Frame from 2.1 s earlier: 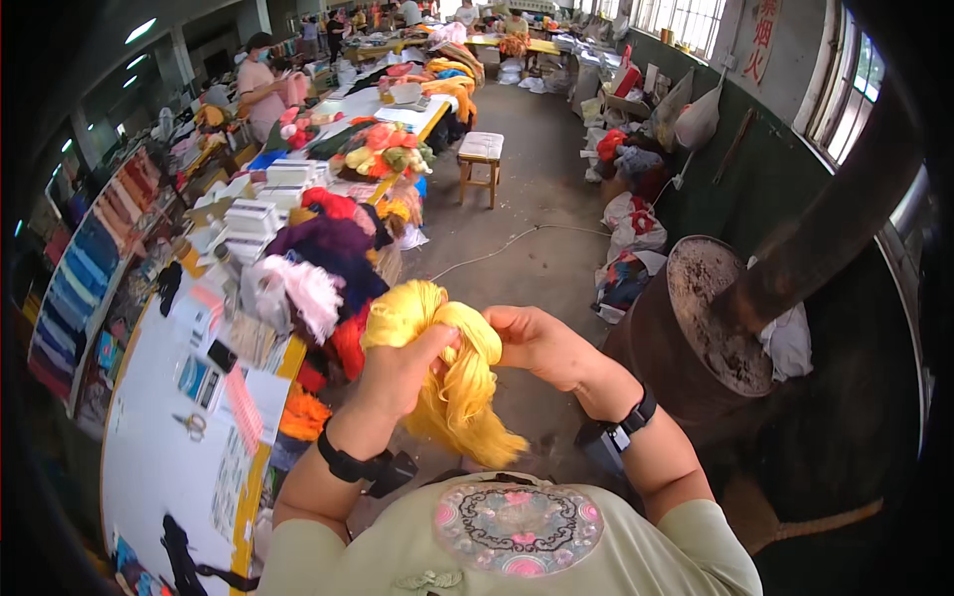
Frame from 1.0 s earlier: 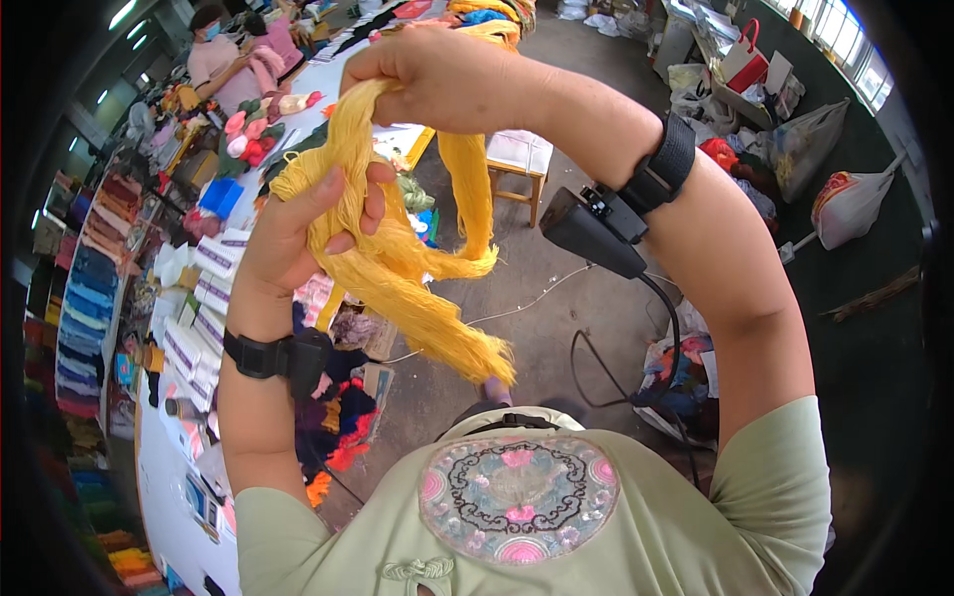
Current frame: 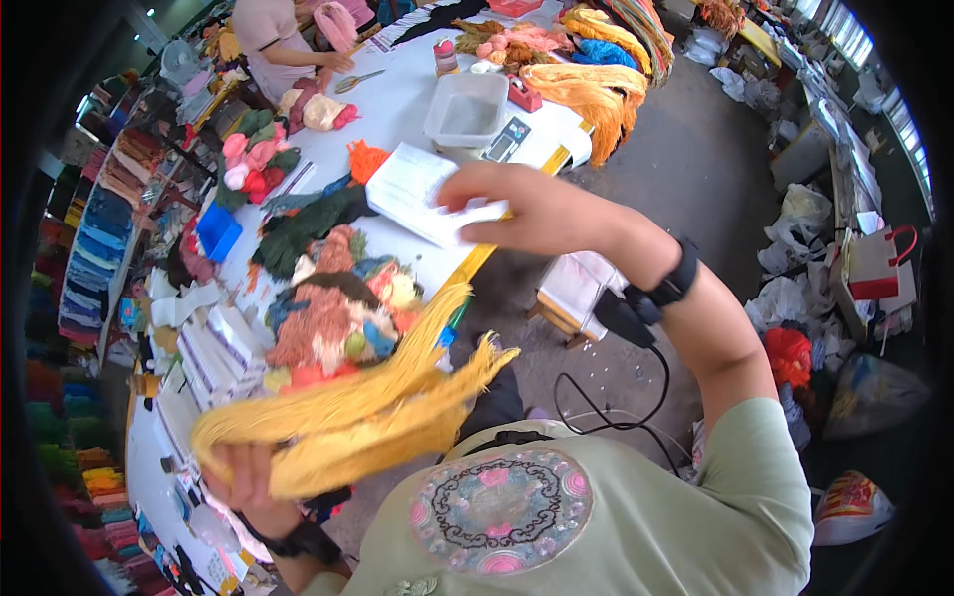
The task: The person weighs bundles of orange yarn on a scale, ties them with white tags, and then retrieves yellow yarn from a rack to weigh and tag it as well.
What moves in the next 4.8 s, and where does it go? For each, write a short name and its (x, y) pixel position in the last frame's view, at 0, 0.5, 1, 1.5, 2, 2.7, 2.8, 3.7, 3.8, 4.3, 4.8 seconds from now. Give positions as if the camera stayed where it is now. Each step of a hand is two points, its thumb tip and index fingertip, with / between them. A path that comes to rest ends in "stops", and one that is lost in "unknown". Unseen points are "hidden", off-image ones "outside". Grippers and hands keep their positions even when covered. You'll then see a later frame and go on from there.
large yellow yarn bundle: (328, 432) (338, 258) (409, 300) (429, 294) (425, 283) (542, 239) (537, 232) (511, 211) (507, 204) (524, 174) (521, 184)
left hand: (209, 467)/(226, 421) (354, 259)/(351, 234) (427, 267)/(425, 270) (450, 262)/(431, 264) (453, 259)/(443, 256) (556, 222)/(558, 225) (548, 214)/(551, 218) (525, 191)/(519, 188) (514, 184)/(507, 179) (529, 162)/(516, 151) (537, 173)/(508, 159)
right hand: (467, 235)/(442, 204) (613, 204)/(610, 196) (565, 170)/(558, 166) (556, 169)/(557, 162) (548, 163)/(550, 155) (570, 156)/(571, 154) (616, 156)/(618, 148) (663, 149)/(666, 147) (628, 154)/(627, 150) (537, 157)/(528, 159) (541, 169)/(532, 168)

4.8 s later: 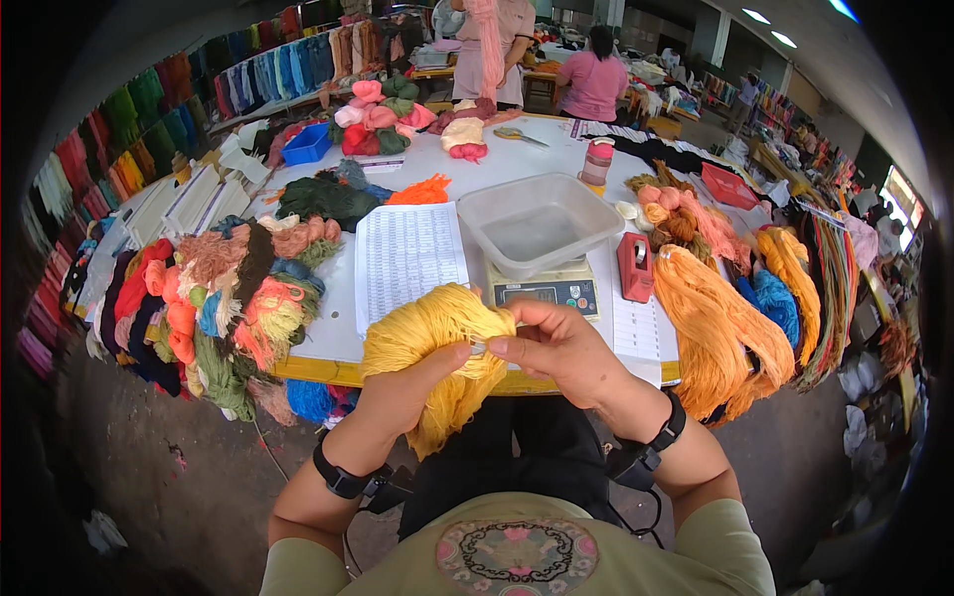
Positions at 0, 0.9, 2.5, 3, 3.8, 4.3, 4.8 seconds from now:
large yellow yarn bundle: (437, 340) (448, 326) (226, 425) (370, 353) (387, 363) (387, 363) (424, 358)
yellow yarn hank: hidden hidden (765, 458) (834, 350) (585, 112) (516, 205) (526, 230)
left hand: (472, 347)/(465, 292) (461, 331)/(472, 303) (129, 355)/(135, 343) (396, 323)/(408, 330) (419, 336)/(425, 344) (417, 338)/(423, 345) (465, 348)/(474, 341)
right hand: (491, 350)/(489, 339) (505, 320)/(498, 319) (816, 451)/(813, 461) unknown

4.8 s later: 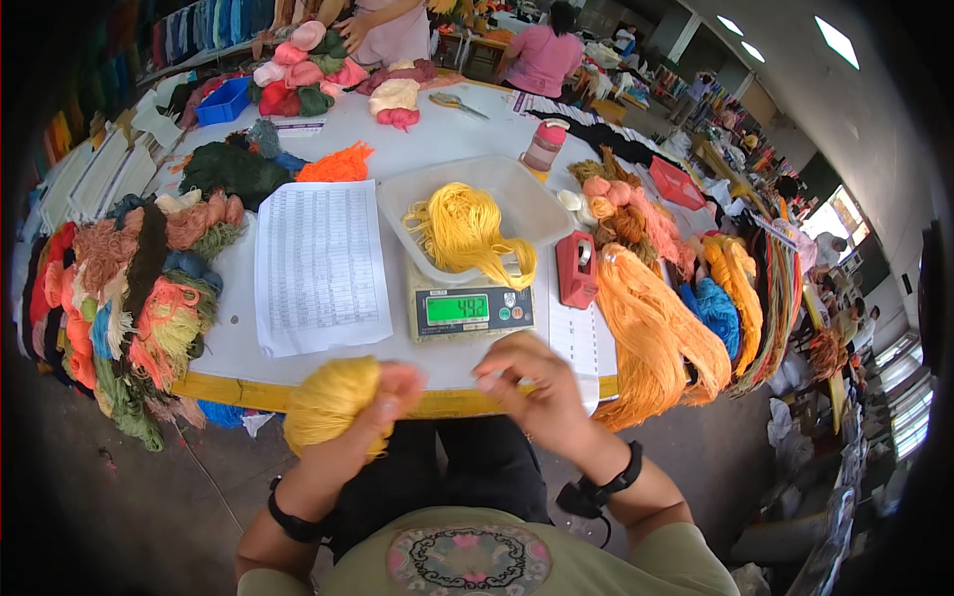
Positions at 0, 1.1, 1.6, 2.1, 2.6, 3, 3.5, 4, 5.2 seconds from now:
large yellow yarn bundle: (335, 402) (335, 397) (302, 446) (317, 500) (253, 478) (204, 449) (323, 431) (374, 408) (454, 426)
yellow yarn hank: (465, 228) (465, 228) (465, 228) (465, 228) (461, 228) (463, 230) (477, 232) (708, 379) (562, 470)
left hand: (385, 392)/(395, 376) (380, 395)/(378, 349) (318, 464)/(328, 457) (270, 532)/(272, 528) (223, 454)/(233, 463) (174, 459)/(190, 430) (319, 427)/(332, 326) (398, 417)/(448, 395) (502, 439)/(510, 408)
right hand: (484, 380)/(481, 362) (400, 389)/(401, 384) (448, 228)/(427, 236) outside (534, 269)/(531, 255) (548, 311)/(551, 270) (532, 281)/(538, 251) (747, 395)/(735, 375) (587, 390)/(592, 375)

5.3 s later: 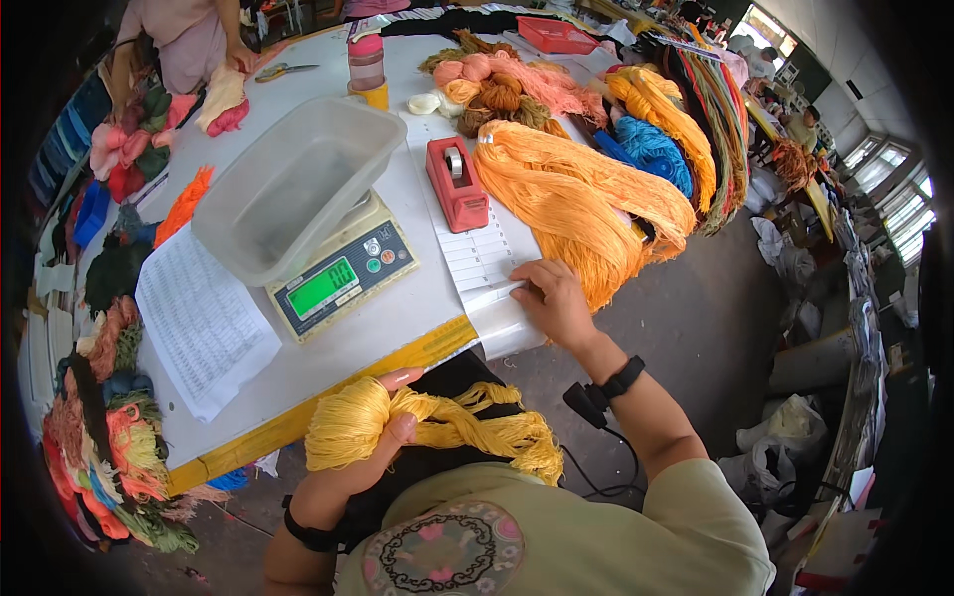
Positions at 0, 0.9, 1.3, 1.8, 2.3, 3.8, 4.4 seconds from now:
large yellow yarn bundle: (355, 423) (308, 444) (310, 459) (305, 440) (399, 471) (230, 427) (187, 513)
yellow yarn hank: (492, 429) (465, 448) (447, 430) (434, 424) (453, 419) (365, 476) (385, 466)
small white tag: (489, 292) (376, 390) (383, 391) (393, 384) hidden (428, 451) (428, 451)
left hand: (411, 415)/(411, 373) (380, 434)/(339, 348) (368, 420)/(346, 400) (362, 419)/(372, 421) (196, 472)/(207, 452) (258, 425)/(242, 375) (93, 492)/(118, 520)
right hand: (521, 296)/(519, 279) (371, 412)/(355, 382) (369, 410)/(354, 371) (378, 417)/(361, 385) (500, 429)/(496, 426) (273, 413)/(263, 396) (480, 330)/(460, 331)

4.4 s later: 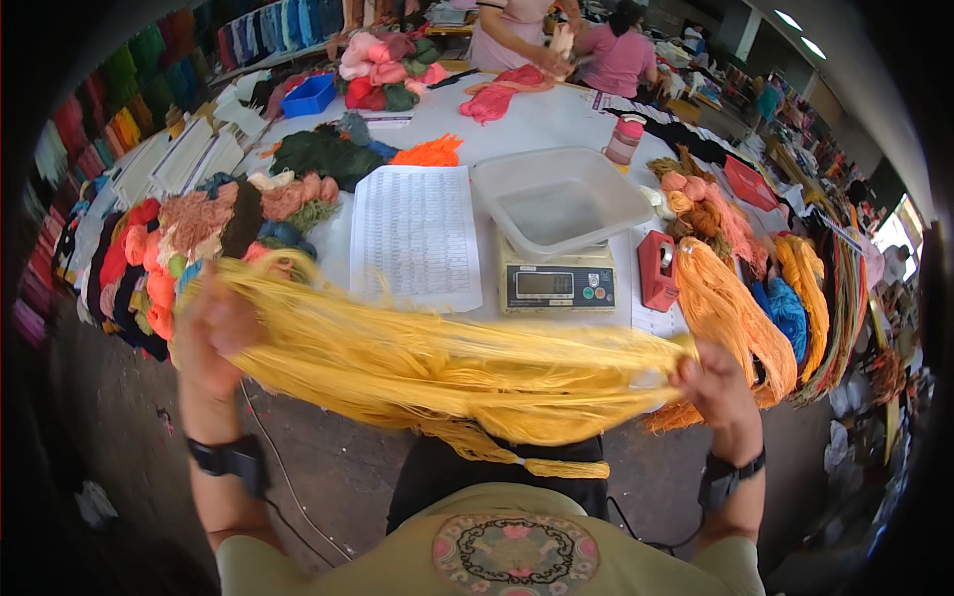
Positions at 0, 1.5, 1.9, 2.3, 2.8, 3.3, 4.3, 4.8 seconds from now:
large yellow yarn bundle: (358, 358) (317, 423) (311, 386) (454, 363) (405, 354) (405, 368) (492, 338) (381, 351)
yellow yarn hank: (596, 365) (622, 107) (555, 204) (559, 207) (559, 207) (596, 209) (614, 349) (640, 426)
left hand: (211, 269)/(219, 310) (314, 427)/(311, 425) (299, 391)/(332, 395) (507, 361)/(523, 322) (446, 333)/(471, 325) (447, 354)/(459, 363) (536, 340)/(554, 322) (279, 266)/(295, 261)

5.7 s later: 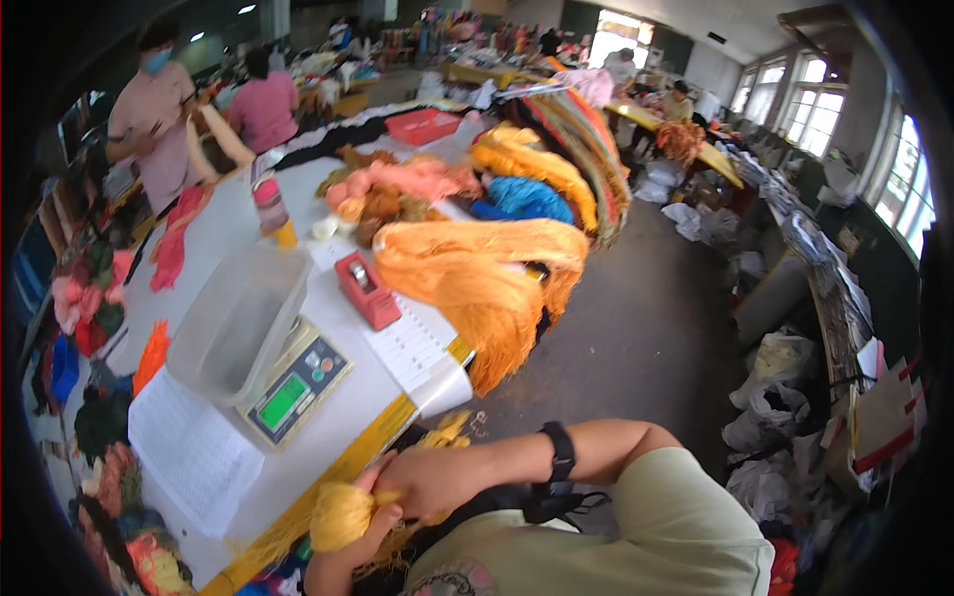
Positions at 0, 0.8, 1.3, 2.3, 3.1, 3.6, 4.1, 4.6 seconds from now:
large yellow yarn bundle: (343, 514) (352, 496) (348, 479) (338, 485) (319, 522) (311, 498) (326, 507) outside
yellow yarn hank: (435, 444) (408, 462) (401, 453) (403, 439) (335, 483) (350, 472) (338, 476) (337, 564)
small white tag: hidden hidden hidden (429, 369) (354, 466) (371, 488) (386, 504) (400, 519)
left hand: (400, 502)/(393, 457) (413, 480)/(402, 446) (409, 477)/(410, 441) (390, 468)/(371, 424) (365, 485)/(314, 429) (364, 477)/(364, 490) (365, 478)/(354, 461) outside
right hand: (399, 513)/(405, 505) (431, 478)/(435, 475) (437, 454)/(446, 467) (451, 360)/(449, 351) (356, 471)/(342, 458) (376, 485)/(356, 472) (382, 470)/(353, 443) (541, 394)/(544, 394)

